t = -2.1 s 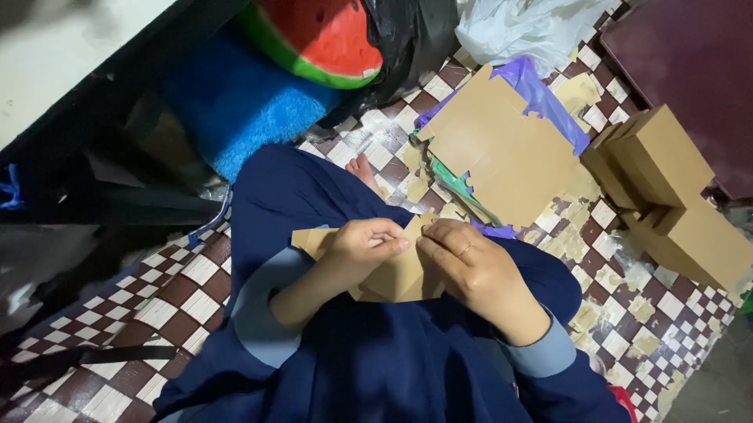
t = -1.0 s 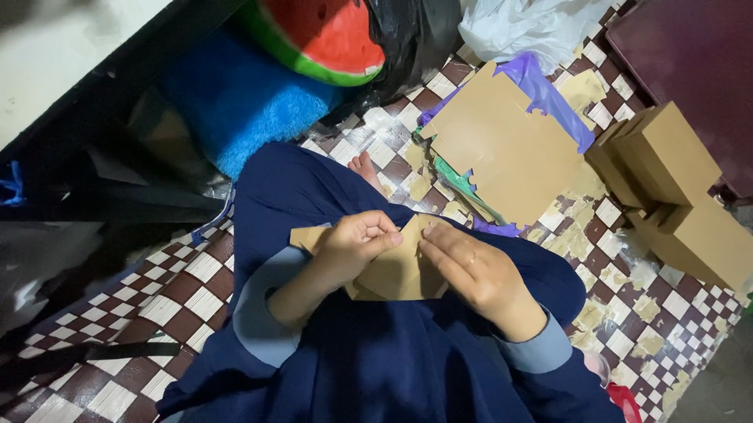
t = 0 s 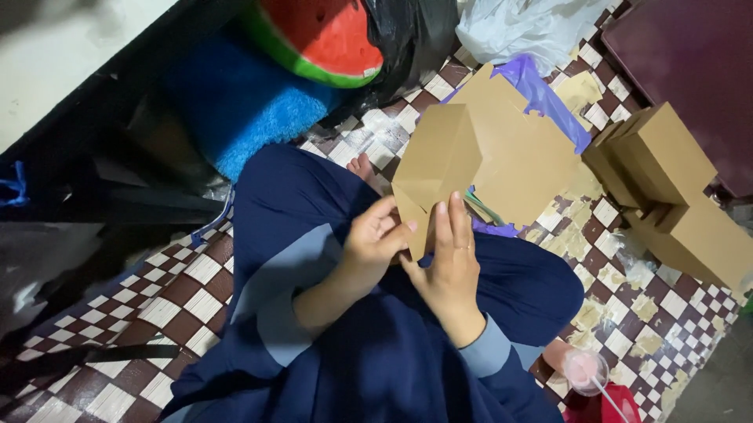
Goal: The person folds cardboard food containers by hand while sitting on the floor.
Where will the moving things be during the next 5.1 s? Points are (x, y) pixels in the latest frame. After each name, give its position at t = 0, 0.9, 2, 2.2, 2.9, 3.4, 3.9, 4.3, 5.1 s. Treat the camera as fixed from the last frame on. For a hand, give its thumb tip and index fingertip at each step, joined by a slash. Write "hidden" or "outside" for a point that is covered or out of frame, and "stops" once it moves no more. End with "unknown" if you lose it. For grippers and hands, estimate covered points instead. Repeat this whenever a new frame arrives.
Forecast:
folded brown cardboard food box: (431, 182) (402, 184) (407, 193) (408, 187) (437, 211) (453, 296) (419, 280) (429, 250) (399, 239)
left hand: (421, 222)/(423, 202) (392, 212)/(390, 176) (400, 220)/(394, 185) (407, 229)/(403, 208) (374, 277)/(391, 274) (336, 304)/(354, 315) (335, 306)/(352, 312) (347, 247)/(375, 240) (413, 244)/(413, 246)
right hand: (405, 242)/(441, 204) (402, 253)/(421, 251) (423, 240)/(435, 241) (424, 240)/(438, 240) (561, 228)/(565, 212) (541, 249)/(511, 239) (468, 267)/(461, 226) (470, 253)/(489, 229) (433, 243)/(435, 241)

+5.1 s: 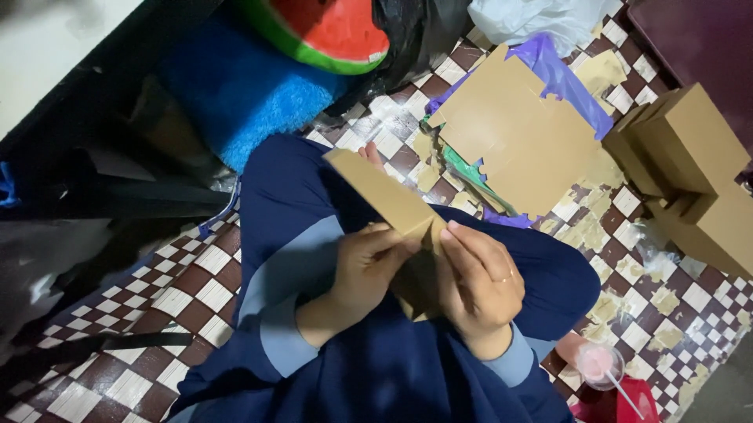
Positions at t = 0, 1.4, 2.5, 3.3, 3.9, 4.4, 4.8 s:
folded brown cardboard food box: (402, 235) (351, 237) (350, 234) (418, 240) (393, 245) (385, 235) (391, 221)
left hand: (417, 240)/(417, 241) (424, 239)/(412, 221) (407, 240)/(413, 247) (339, 188)/(327, 167) (327, 179)/(342, 170) (350, 213)/(355, 213) (371, 235)/(367, 225)
right hand: (437, 239)/(439, 237) (438, 233)/(435, 236) (411, 255)/(424, 254) (530, 191)/(553, 179) (473, 180)/(495, 162) (443, 241)/(418, 233) (394, 214)/(408, 204)

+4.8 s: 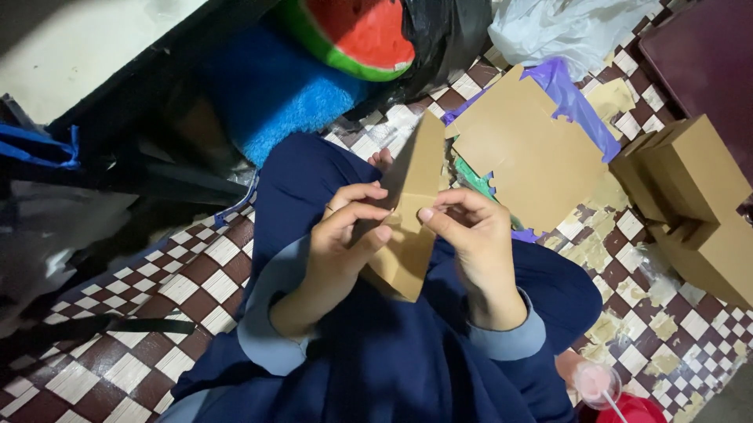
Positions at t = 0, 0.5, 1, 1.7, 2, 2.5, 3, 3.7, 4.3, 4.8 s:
folded brown cardboard food box: (409, 217) (422, 229) (428, 229) (445, 230) (456, 242) (452, 237) (421, 230) (383, 264) (379, 260) (391, 260)
left hand: (391, 228)/(386, 219) (406, 240)/(399, 221) (414, 258)/(402, 231) (411, 279)/(406, 258) (415, 294)/(411, 277) (424, 280)/(414, 230) (390, 236)/(403, 207) (334, 240)/(342, 217) (342, 240)/(340, 217) (361, 260)/(344, 224)
right hand: (412, 211)/(426, 203) (419, 227)/(429, 219) (418, 239)/(429, 233) (422, 270)/(434, 280) (423, 270)/(430, 275) (420, 260)/(419, 255) (387, 251)/(399, 234) (428, 241)/(427, 212) (422, 230)/(422, 208) (437, 233)/(437, 214)

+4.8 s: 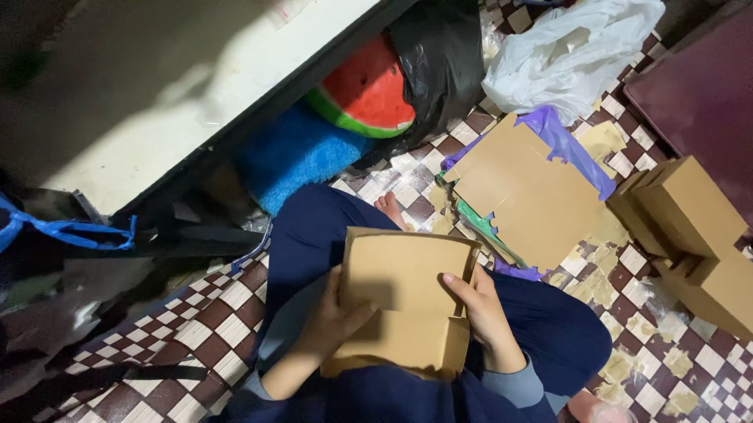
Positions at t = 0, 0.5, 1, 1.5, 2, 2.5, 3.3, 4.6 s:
folded brown cardboard food box: (402, 303) (412, 293) (411, 283) (403, 309) (402, 313) (402, 316) (427, 292) (430, 238)
left hand: (374, 305)/(356, 268) (373, 286)/(356, 252) (385, 275)/(367, 242) (388, 281)/(387, 296) (374, 284)/(378, 284) (366, 290)/(373, 293) (406, 297)/(421, 285) (403, 264)/(391, 237)
right hand: (446, 277)/(444, 256) (448, 269)/(498, 232) (417, 291)/(410, 267) (420, 304)/(403, 278) (432, 300)/(432, 293) (441, 306)/(437, 302) (483, 280)/(471, 254) (459, 305)/(484, 276)

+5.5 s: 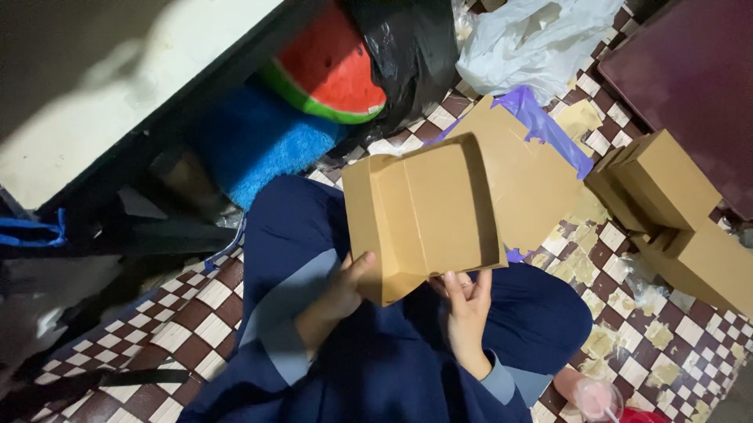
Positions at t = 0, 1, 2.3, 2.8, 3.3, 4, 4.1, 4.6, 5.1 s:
folded brown cardboard food box: (424, 217) (443, 224) (393, 222) (397, 213) (415, 223) (408, 231) (397, 223) (381, 211) (382, 211)
left hand: (371, 255)/(377, 235) (393, 303)/(387, 256) (387, 252)/(375, 216) (394, 239)/(360, 193) (370, 240)/(376, 204) (387, 252)/(380, 217) (378, 237)/(371, 215) (359, 215)/(361, 221) (396, 251)/(365, 226)
right hand: (449, 274)/(475, 246) (467, 284)/(481, 260) (411, 303)/(428, 265) (400, 300)/(422, 260) (408, 280)/(423, 240) (437, 285)/(443, 238) (436, 282)/(439, 234) (406, 269)/(431, 223) (430, 262)/(456, 229)

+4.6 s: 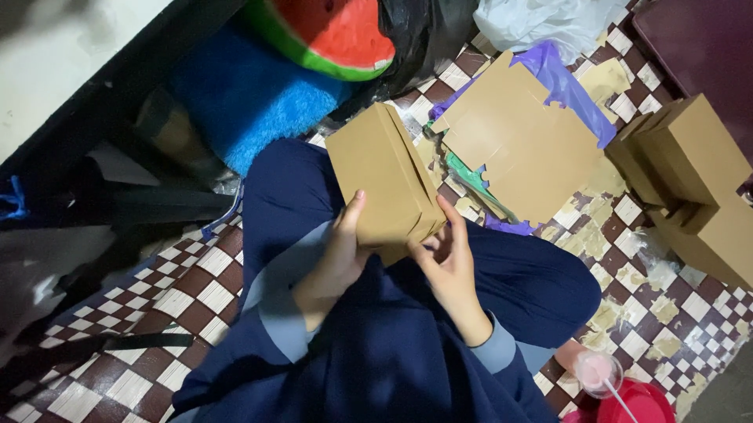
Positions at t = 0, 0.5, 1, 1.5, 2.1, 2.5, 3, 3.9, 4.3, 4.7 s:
folded brown cardboard food box: (385, 182) (386, 182) (401, 182) (406, 210) (576, 208) (752, 228) (745, 258) (748, 236) stops
left hand: (361, 187)/(364, 192) (400, 225)/(368, 198) (396, 222)/(366, 184) (352, 203)/(353, 178) (383, 202)/(377, 177) (392, 188)/(389, 178) (413, 189)/(415, 183) (464, 135)/(456, 118) (444, 127)/(433, 110) (452, 118)/(447, 102)
right hand: (410, 244)/(438, 196) (436, 237)/(464, 202) (428, 240)/(485, 198) (458, 270)/(496, 220) (614, 246)/(601, 227) (457, 207)/(462, 210) outside (593, 193)/(607, 192) (558, 189)/(581, 196) (565, 188)/(591, 191)

